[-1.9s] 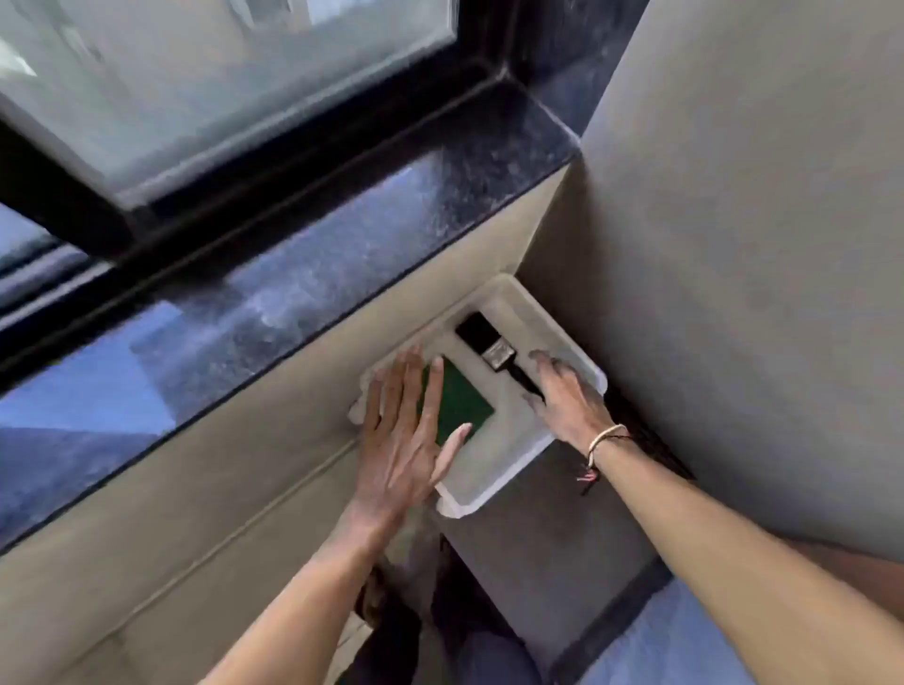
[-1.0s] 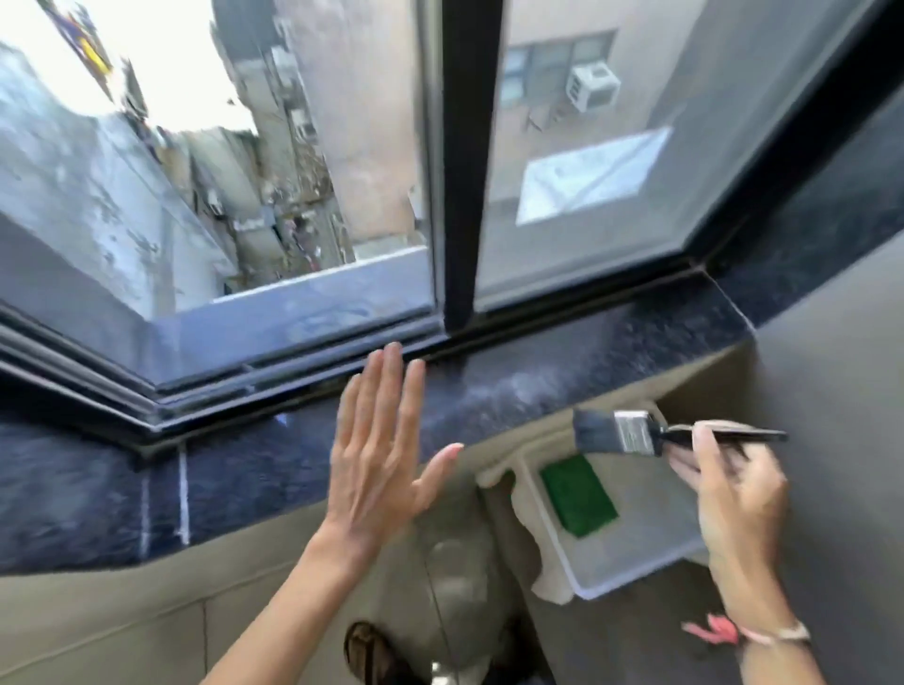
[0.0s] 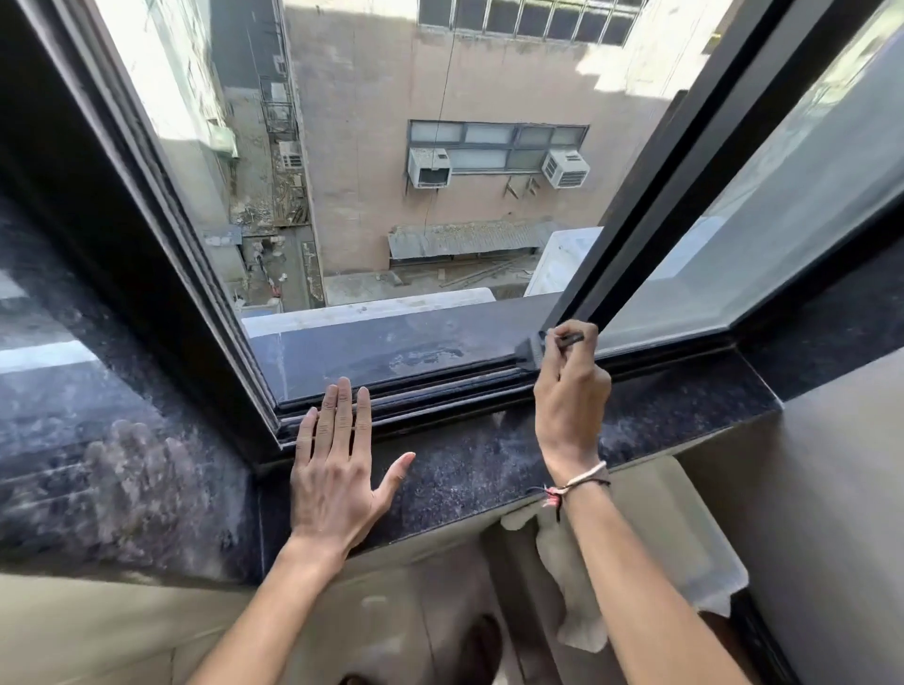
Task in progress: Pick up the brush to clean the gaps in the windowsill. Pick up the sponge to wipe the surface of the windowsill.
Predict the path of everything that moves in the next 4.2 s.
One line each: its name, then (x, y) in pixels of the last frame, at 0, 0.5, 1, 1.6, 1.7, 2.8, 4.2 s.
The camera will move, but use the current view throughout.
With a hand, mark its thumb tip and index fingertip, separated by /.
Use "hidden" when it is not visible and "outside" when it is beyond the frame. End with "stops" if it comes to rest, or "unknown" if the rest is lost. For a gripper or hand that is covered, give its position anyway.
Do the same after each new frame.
black paintbrush: (542, 347) (515, 368) (556, 377) (545, 395) (503, 408) (765, 393) (764, 396)
green sponge cloth: (623, 539) (623, 539) (623, 539) (623, 539) (623, 539) (623, 539) (617, 513)
left hand: (405, 446)/(352, 393) (403, 448)/(352, 391) (405, 446)/(354, 391) (403, 448)/(354, 391) (403, 448)/(354, 391) (721, 423)/(685, 368) (528, 488)/(484, 430)
right hand: (553, 336)/(563, 337) (548, 361)/(563, 360) (575, 378)/(588, 374) (566, 428)/(562, 397) (525, 437)/(519, 409) (776, 411)/(782, 404) (632, 526)/(618, 486)

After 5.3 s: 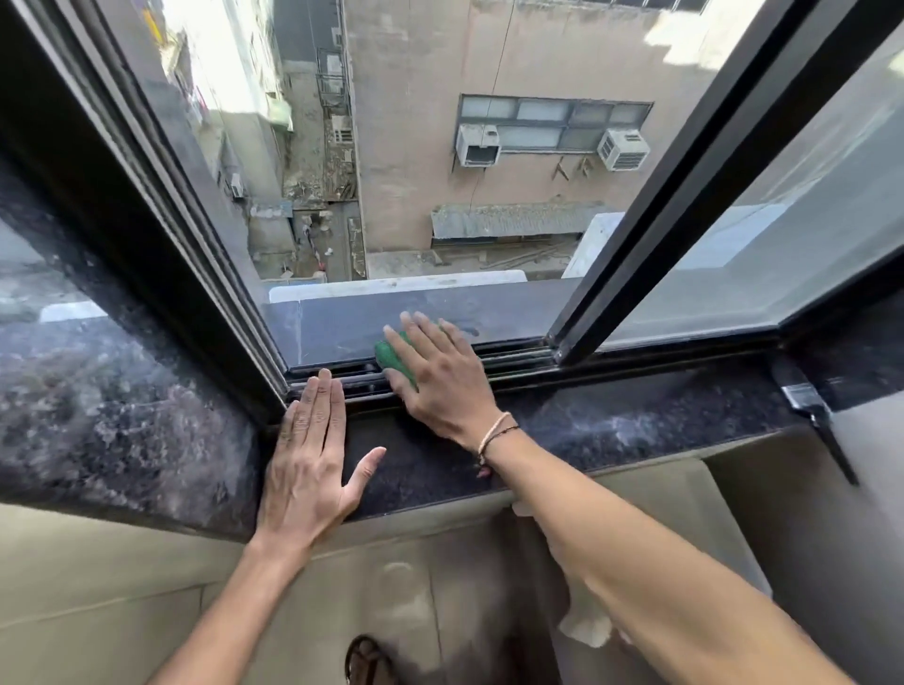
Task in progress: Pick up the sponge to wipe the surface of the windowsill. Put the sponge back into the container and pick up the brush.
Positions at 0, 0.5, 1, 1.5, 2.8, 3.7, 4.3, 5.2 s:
green sponge cloth: (407, 360) (441, 355) (490, 392) (706, 407) (435, 437) (431, 443) (722, 418) (714, 576)
left hand: (381, 440)/(331, 385) (378, 437)/(330, 383) (398, 443)/(352, 394) (420, 439)/(379, 382) (359, 421)/(338, 380) (353, 425)/(341, 382) (438, 425)/(416, 380) (697, 539)/(675, 532)
right hand: (392, 370)/(395, 329) (410, 361)/(426, 332) (478, 374)/(476, 350) (686, 396)/(685, 374) (395, 452)/(408, 403) (401, 478)/(401, 421) (667, 435)/(694, 396) (688, 571)/(680, 558)

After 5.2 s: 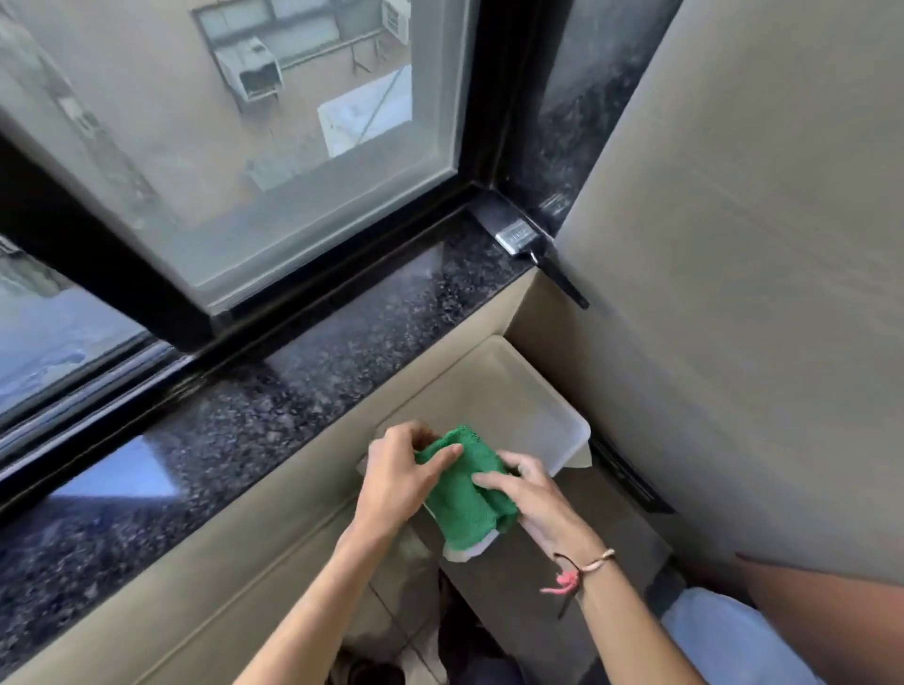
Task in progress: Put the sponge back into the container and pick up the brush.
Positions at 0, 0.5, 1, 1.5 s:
black paintbrush: (524, 243) (524, 243) (523, 242) (545, 396)
green sponge cloth: (465, 489) (457, 474) (476, 453) (476, 453)
left hand: (458, 447)/(438, 451) (437, 464)/(433, 445) (467, 329)/(419, 271) (489, 457)/(465, 404)
right hand: (468, 479)/(469, 463) (463, 456)/(465, 445) (543, 293)/(559, 276) (550, 449)/(561, 452)

